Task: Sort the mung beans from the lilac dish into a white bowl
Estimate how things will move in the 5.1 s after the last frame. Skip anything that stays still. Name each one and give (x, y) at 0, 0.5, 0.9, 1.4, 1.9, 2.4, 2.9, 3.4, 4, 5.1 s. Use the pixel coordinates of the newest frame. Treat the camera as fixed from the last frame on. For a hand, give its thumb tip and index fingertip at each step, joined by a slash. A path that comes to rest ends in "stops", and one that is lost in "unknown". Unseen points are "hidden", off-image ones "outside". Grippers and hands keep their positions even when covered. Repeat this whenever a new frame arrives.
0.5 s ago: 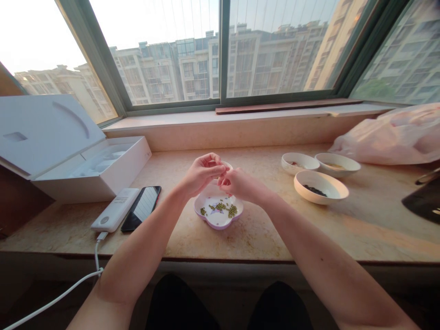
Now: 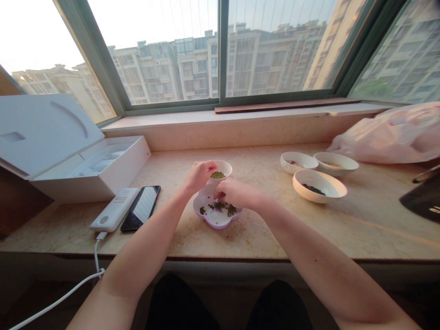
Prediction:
pinch of green mung beans: hidden hidden (211, 193) (209, 187) (227, 174) (229, 179) (230, 179) (221, 167) (217, 168) hidden
left hand: (215, 171)/(217, 174) (214, 170)/(220, 171) (212, 169)/(217, 169) (215, 172)/(219, 171) (212, 169)/(218, 171) (219, 174)/(221, 177) (217, 196)/(217, 200) (213, 198)/(216, 203) (214, 199)/(217, 201) (222, 180)/(216, 173)
right hand: (223, 200)/(217, 204) (221, 200)/(215, 204) (218, 198)/(214, 201) (209, 192)/(209, 186) (230, 179)/(233, 171) (233, 182)/(235, 174) (234, 182)/(236, 173) (221, 168)/(224, 164) (220, 171)/(214, 172) (221, 173)/(217, 171)

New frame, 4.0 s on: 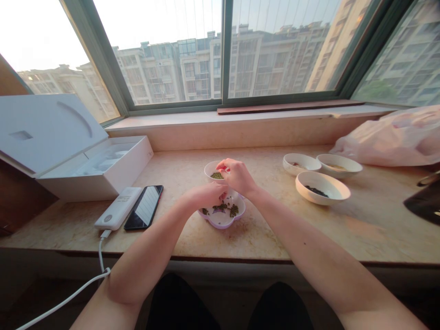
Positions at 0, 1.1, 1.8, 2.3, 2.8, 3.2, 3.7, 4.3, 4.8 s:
pinch of green mung beans: hidden (225, 177) (218, 185) (220, 176) (217, 167) hidden hidden hidden hidden
left hand: (216, 200)/(219, 201) (225, 180)/(219, 174) (219, 187)/(213, 176) (224, 181)/(216, 170) (217, 169)/(220, 170) (216, 171)/(221, 170) (218, 171)/(224, 170) (218, 170)/(225, 170) (216, 172)/(220, 171)
right hand: (222, 171)/(216, 172) (223, 174)/(219, 172) (223, 173)/(219, 172) (224, 171)/(221, 172) (225, 195)/(217, 199) (228, 199)/(219, 205) (223, 199)/(215, 201) (223, 198)/(213, 198) (217, 193)/(217, 188)

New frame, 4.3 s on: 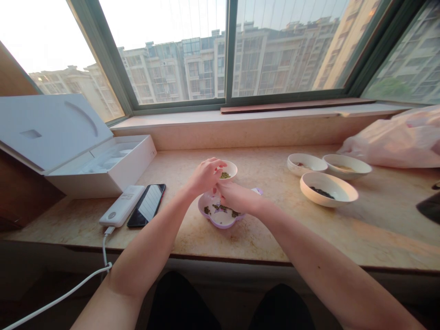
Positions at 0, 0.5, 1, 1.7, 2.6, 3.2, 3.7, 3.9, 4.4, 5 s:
pinch of green mung beans: hidden (220, 188) (239, 166) (248, 165) (228, 163) (225, 166) hidden hidden hidden hidden
left hand: (221, 170)/(227, 169) (219, 172)/(222, 171) (223, 192)/(225, 198) (220, 201)/(226, 207) (225, 201)/(234, 204) (221, 169)/(213, 156) (223, 172)/(218, 157) (224, 171)/(220, 158) (231, 189)/(231, 195) (231, 194)/(233, 198)
right hand: (226, 198)/(216, 197) (220, 192)/(219, 188) (240, 169)/(242, 156) (244, 168)/(248, 158) (227, 165)/(225, 165) (225, 168)/(221, 166) (220, 172)/(216, 170) (220, 172)/(216, 170) (237, 159)/(231, 165) (234, 175)/(229, 180)

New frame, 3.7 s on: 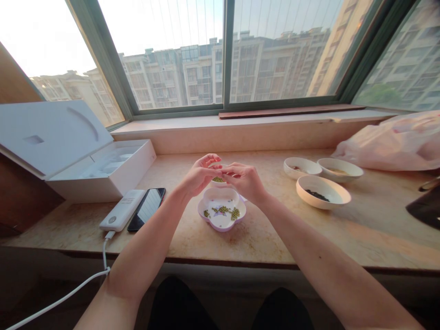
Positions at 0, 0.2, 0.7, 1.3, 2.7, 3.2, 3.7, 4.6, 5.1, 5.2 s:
left hand: (222, 176)/(217, 161) (222, 175)/(218, 162) (230, 192)/(229, 198) (229, 198)/(232, 201) (226, 176)/(222, 171) (223, 177)/(218, 173) (216, 172)/(219, 173) (218, 173)/(220, 174) (223, 185)/(224, 191) (224, 192)/(225, 196)
right hand: (219, 176)/(215, 174) (219, 175)/(215, 174) (235, 163)/(230, 169) (232, 179)/(228, 183) (228, 173)/(226, 174) (223, 182)/(223, 186) (223, 215)/(218, 210) (223, 211)/(216, 211) (219, 186)/(222, 183) (224, 182)/(226, 181)

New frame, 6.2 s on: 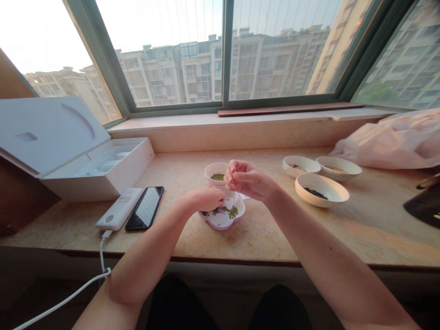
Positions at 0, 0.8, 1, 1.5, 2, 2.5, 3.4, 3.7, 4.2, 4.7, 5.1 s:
pinch of green mung beans: (232, 175) (225, 167) hidden hidden hidden hidden hidden hidden hidden hidden hidden
left hand: (223, 205)/(218, 209) (233, 190)/(229, 186) (229, 180)/(224, 177) (219, 172)/(223, 173) (218, 172)/(223, 171) (145, 199)/(153, 193) (135, 223)/(145, 210) (136, 224)/(144, 210) (167, 218)/(173, 213) (223, 219)/(226, 204) (228, 215)/(225, 211)
right hand: (233, 177)/(235, 175) (224, 173)/(221, 171) (225, 178)/(220, 176) (228, 172)/(223, 171) (223, 172)/(221, 171) (157, 210)/(173, 211) (149, 223)/(164, 215) (149, 225)/(164, 215) (182, 182)/(194, 184) (223, 171)/(229, 175) (225, 174)/(232, 179)

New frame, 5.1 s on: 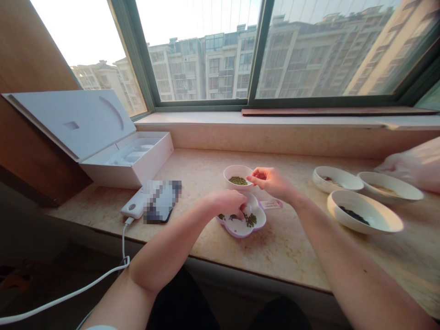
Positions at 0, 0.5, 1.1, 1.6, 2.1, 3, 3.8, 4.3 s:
left hand: (243, 220)/(240, 215) (245, 212)/(241, 214) (262, 199)/(262, 195) (258, 191)/(253, 183) (256, 188)/(251, 183) (252, 186)/(247, 179) (237, 171)/(241, 169) (233, 173)/(240, 173)
right hand: (245, 178)/(250, 183) (246, 179)/(250, 183) (249, 190)/(246, 191) (231, 222)/(223, 208) (224, 218)/(219, 218) (235, 209)/(232, 212) (237, 204)/(228, 205) (238, 202)/(230, 201)

